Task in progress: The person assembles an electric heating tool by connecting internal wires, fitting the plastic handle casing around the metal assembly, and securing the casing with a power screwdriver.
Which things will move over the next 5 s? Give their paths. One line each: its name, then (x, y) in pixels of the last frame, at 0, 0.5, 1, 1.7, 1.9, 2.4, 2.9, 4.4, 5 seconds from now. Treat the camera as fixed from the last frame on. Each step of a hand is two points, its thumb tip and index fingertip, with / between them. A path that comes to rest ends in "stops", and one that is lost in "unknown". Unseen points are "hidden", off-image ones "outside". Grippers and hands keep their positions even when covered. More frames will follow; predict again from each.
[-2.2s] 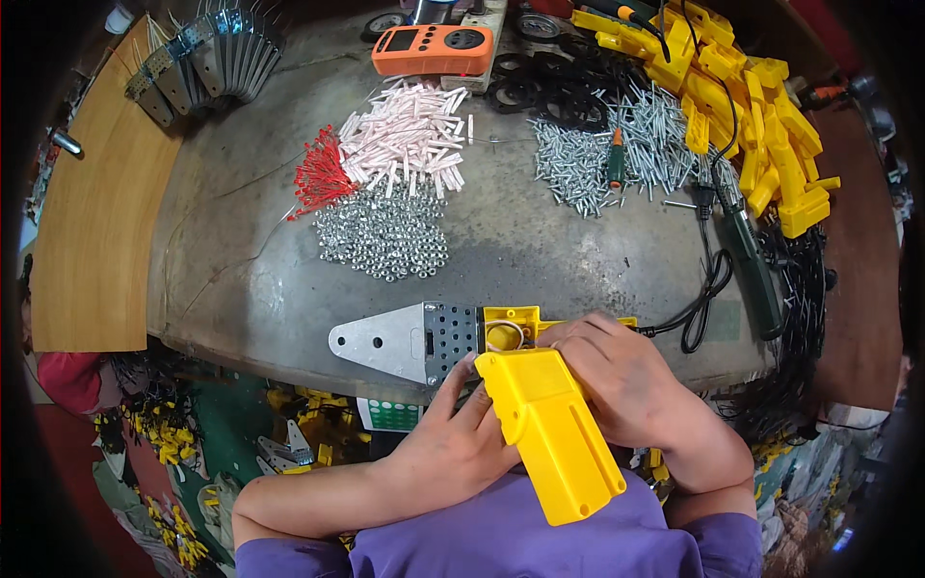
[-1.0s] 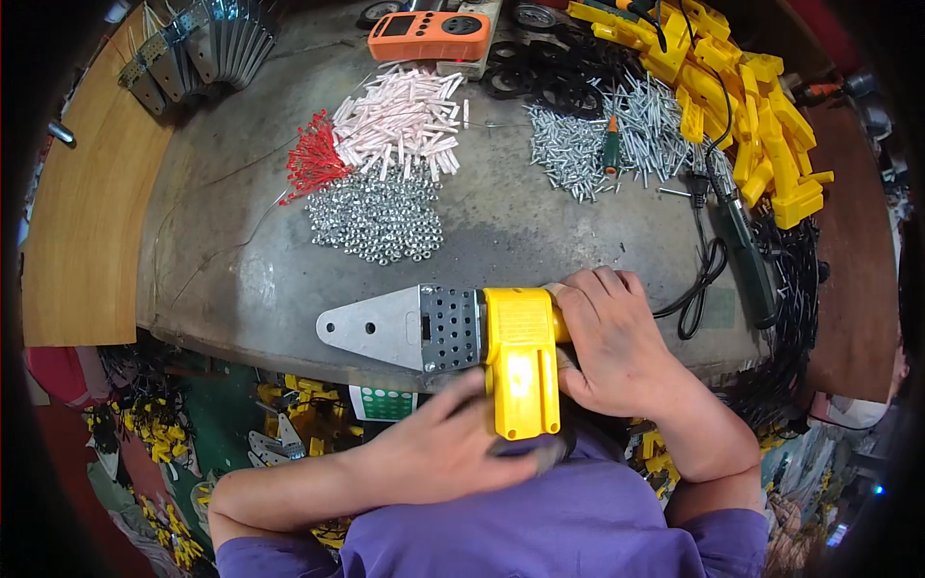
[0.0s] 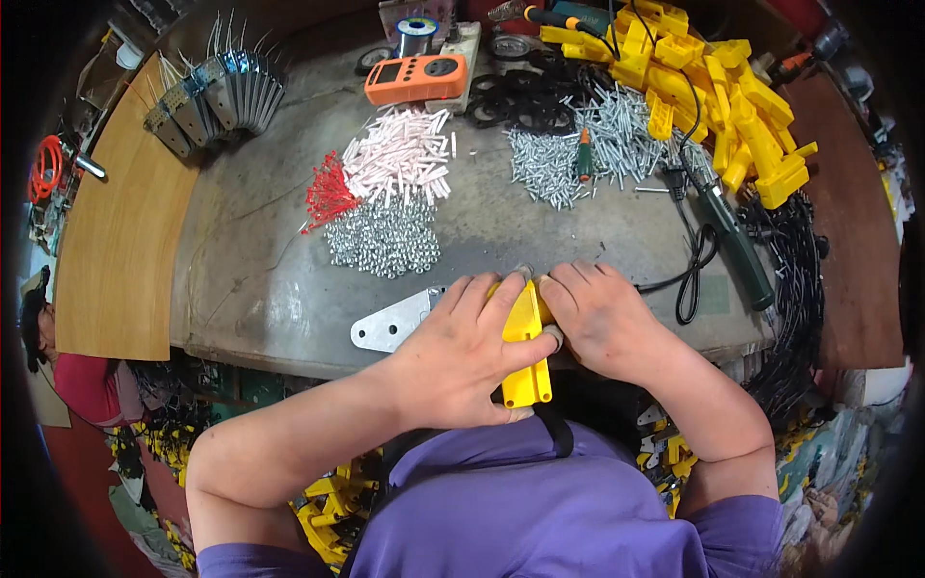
heating tool with metal plate and yellow handle: (499, 321) (529, 311) (485, 321) stops
left hand: (525, 411)/(546, 346) (540, 394)/(557, 316) (540, 198)/(533, 159) (535, 201)/(562, 181) (536, 204)/(561, 182) (554, 237)/(569, 210) (547, 231)/(571, 207) (540, 220)/(549, 185) (525, 220)/(535, 183)
right hand: (563, 324)/(548, 288) (586, 206)/(583, 190) (594, 303)/(587, 289) (603, 304)/(593, 285) (608, 223)/(598, 203) (625, 284)/(617, 250) (628, 293)/(605, 257) (626, 332)/(619, 315) (637, 260)/(636, 232)

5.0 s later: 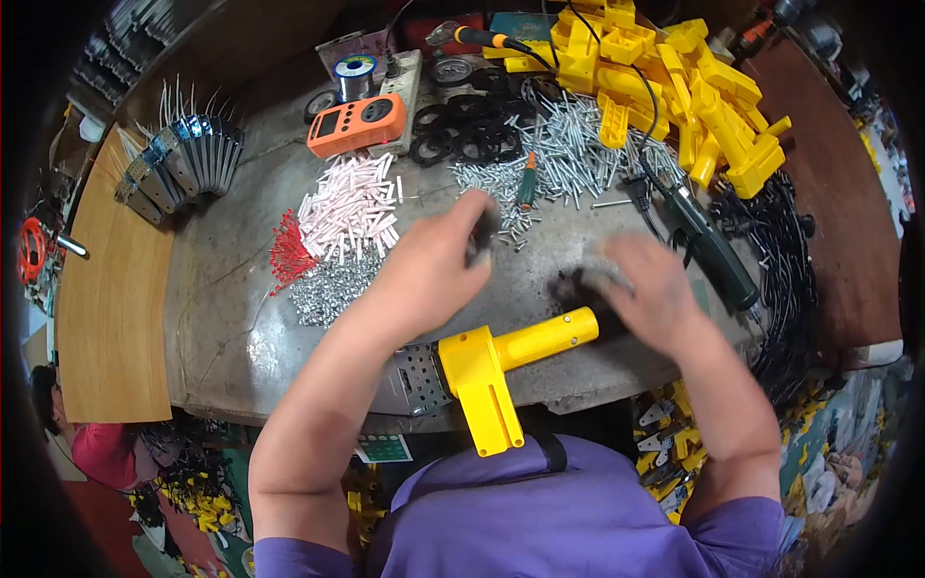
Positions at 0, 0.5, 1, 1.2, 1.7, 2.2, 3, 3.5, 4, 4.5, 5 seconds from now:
heating tool with metal plate and yellow handle: (441, 370) (456, 374) (472, 372) (454, 374) (454, 374) (454, 374) (451, 381) (478, 358) (466, 357) (476, 356) (474, 357)
dark green power screwdriver: (713, 251) (713, 251) (713, 251) (713, 251) (713, 251) (713, 251) (713, 251) (710, 239) (742, 303) (708, 341) (693, 301)
long silver screw: hidden hidden hidden hidden (568, 299) (530, 376) (518, 385) hidden hidden hidden hidden
long silver screw: hidden hidden hidden hidden (567, 238) (508, 321) (529, 333) hidden hidden hidden hidden
left hand: (478, 260)/(483, 219) (453, 340)/(466, 309) (464, 367)/(471, 335) (466, 331)/(472, 299) (553, 229)/(538, 195) (529, 291)/(533, 254) (525, 337)/(533, 311) (506, 460)/(517, 399) (506, 448)/(514, 404) (513, 446)/(525, 406) (516, 445)/(525, 403)
right hand: (603, 283)/(597, 255) (594, 177)/(595, 161) (570, 150)/(564, 142) (562, 151)/(554, 144) (571, 285)/(571, 274) (554, 392)/(558, 375) (555, 399)/(550, 380) (722, 275)/(738, 237) (709, 333)/(698, 246) (690, 298)/(677, 270) (682, 307)/(670, 268)

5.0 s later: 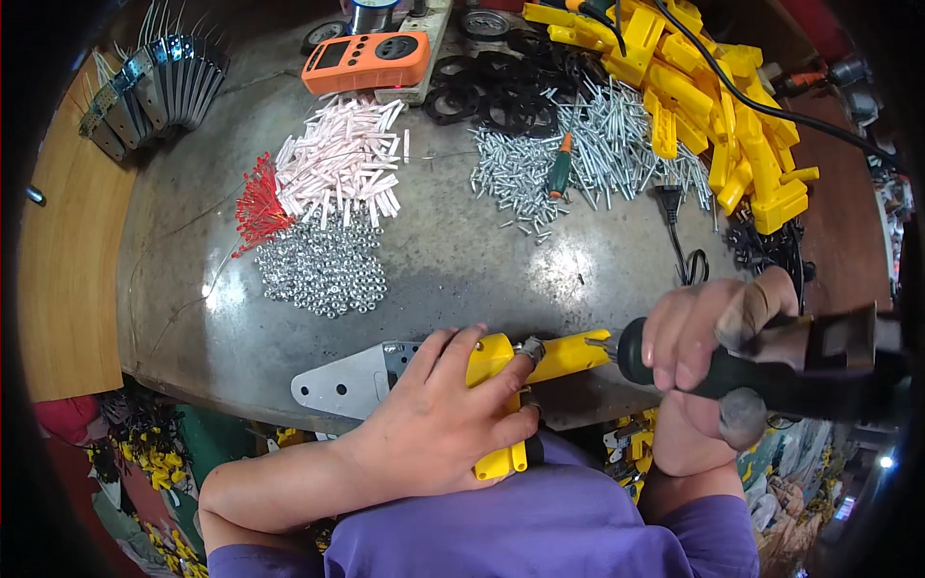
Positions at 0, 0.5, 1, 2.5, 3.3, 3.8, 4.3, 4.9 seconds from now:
heating tool with metal plate and yellow handle: (480, 364) (482, 352) (494, 320) (515, 358) (504, 353) (491, 386) (468, 387) (466, 382)
yellow plastic casing half: (497, 383) (505, 372) (523, 342) (542, 373) (535, 375) (513, 408) (510, 398) (510, 396)
dark green power screwdriver: (759, 368) (761, 387) (648, 572) outside (550, 505) (733, 362) (693, 357) (700, 335)
left hand: (509, 459)/(526, 416) (519, 442)/(526, 394) (505, 402)/(550, 358) (542, 449)/(570, 397) (527, 458)/(557, 395) (519, 479)/(536, 396) (470, 420)/(462, 345) (468, 424)/(458, 340)
right hand: (765, 386)/(749, 330) (761, 441)/(741, 310) (653, 556)/(632, 499) (669, 574)/(631, 487) (596, 493)/(516, 302) (794, 350)/(775, 303) (748, 346)/(719, 322) (750, 320)/(719, 304)

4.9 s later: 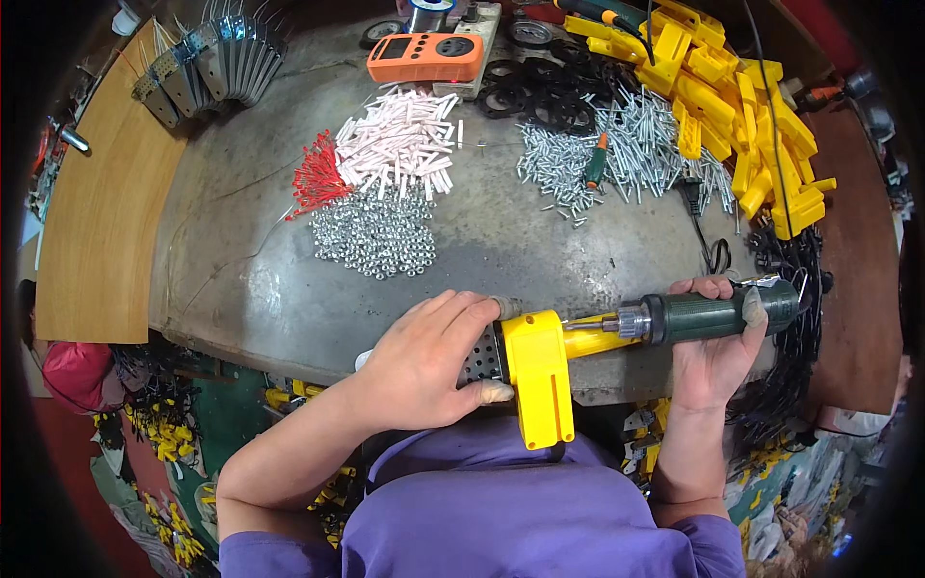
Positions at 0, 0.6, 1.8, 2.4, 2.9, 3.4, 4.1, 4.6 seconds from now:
dark green power screwdriver: (715, 314) (704, 308) (701, 303) (701, 304) (698, 307) (697, 306) (739, 309) (702, 333)
left hand: (497, 395)/(494, 310) (462, 329)/(456, 270) (477, 345)/(482, 306) (467, 354)/(472, 348) (469, 350)/(460, 344) (470, 350)/(478, 330) (397, 297)/(407, 277) (426, 345)/(427, 316)
right hand: (763, 304)/(734, 291) (755, 293)/(729, 276) (760, 294)/(725, 269) (757, 289)/(725, 278) (758, 296)/(723, 280) (759, 291)/(724, 278) (790, 309)/(764, 281) (761, 321)/(733, 303)

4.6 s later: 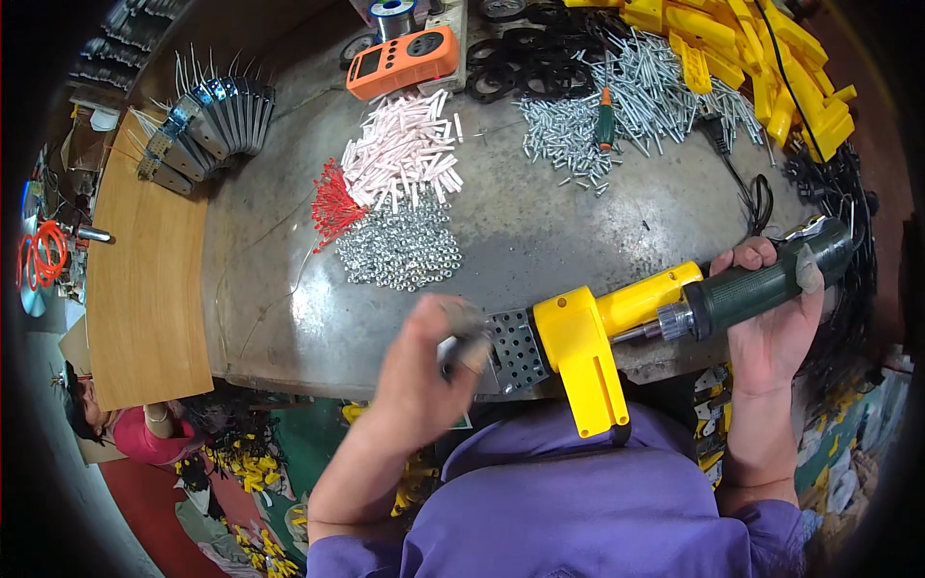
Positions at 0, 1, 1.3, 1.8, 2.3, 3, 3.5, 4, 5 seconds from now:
heating tool with metal plate and yellow handle: (536, 341) (533, 336) (533, 336) (530, 328) (537, 334) (394, 298) (371, 286) (361, 293) (361, 293)
yellow plastic casing half: (580, 350) (578, 346) (575, 345) (577, 340) (583, 340) (395, 261) (357, 251) (344, 267) (344, 267)
dark green power screwdriver: (754, 288) (751, 291) (745, 292) (757, 280) (803, 199) hidden hidden (806, 243) (806, 243)
left hand: (470, 346)/(463, 319) (532, 379)/(514, 346) (533, 377)/(521, 365) (538, 371)/(521, 354) (519, 388)/(492, 332) (380, 338)/(347, 327) (366, 339)/(345, 329) (424, 422)/(382, 411) (417, 410)/(362, 389)
right hand: (815, 266)/(782, 249) (810, 268)/(776, 252) (810, 267)/(779, 253) (820, 246)/(781, 237) (787, 203)/(803, 185) outside (440, 14)/(432, 12) (420, 275)/(375, 243) (456, 347)/(414, 314)

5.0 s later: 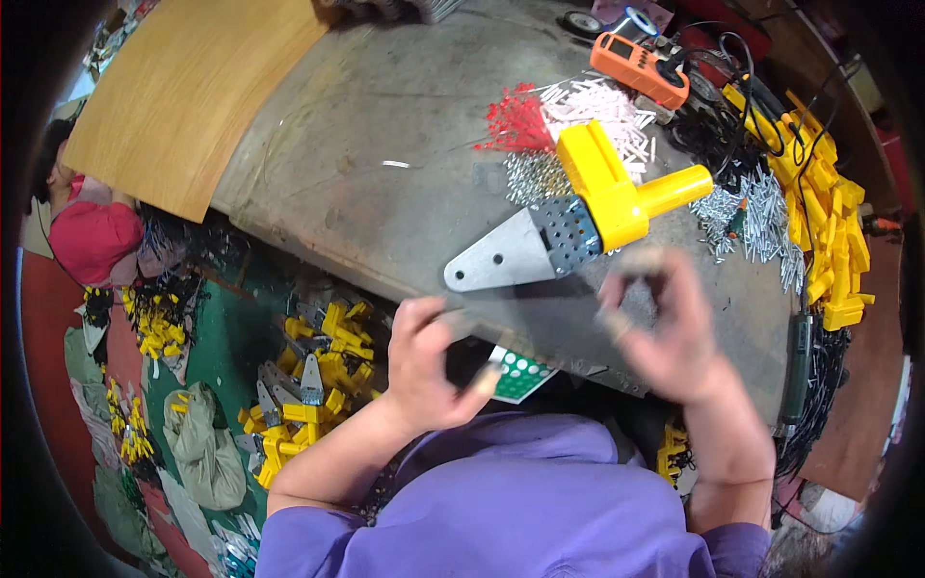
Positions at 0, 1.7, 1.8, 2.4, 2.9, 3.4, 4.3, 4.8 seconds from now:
heating tool with metal plate and yellow handle: (593, 225) (378, 375) (238, 427) (220, 462) (262, 477) hidden hidden hidden
yellow plastic casing half: (610, 195) (380, 365) (241, 420) (203, 480) hidden hidden hidden hidden
metal heating plate with white wires: hidden hidden hidden hidden hidden hidden (594, 195) (628, 301)
left hand: (492, 363)/(465, 315) (461, 381)/(349, 263) (412, 454)/(324, 272) (183, 459)/(192, 461) (275, 492)/(265, 485) (357, 128)/(335, 97) (531, 218)/(534, 165) (594, 349)/(618, 291)

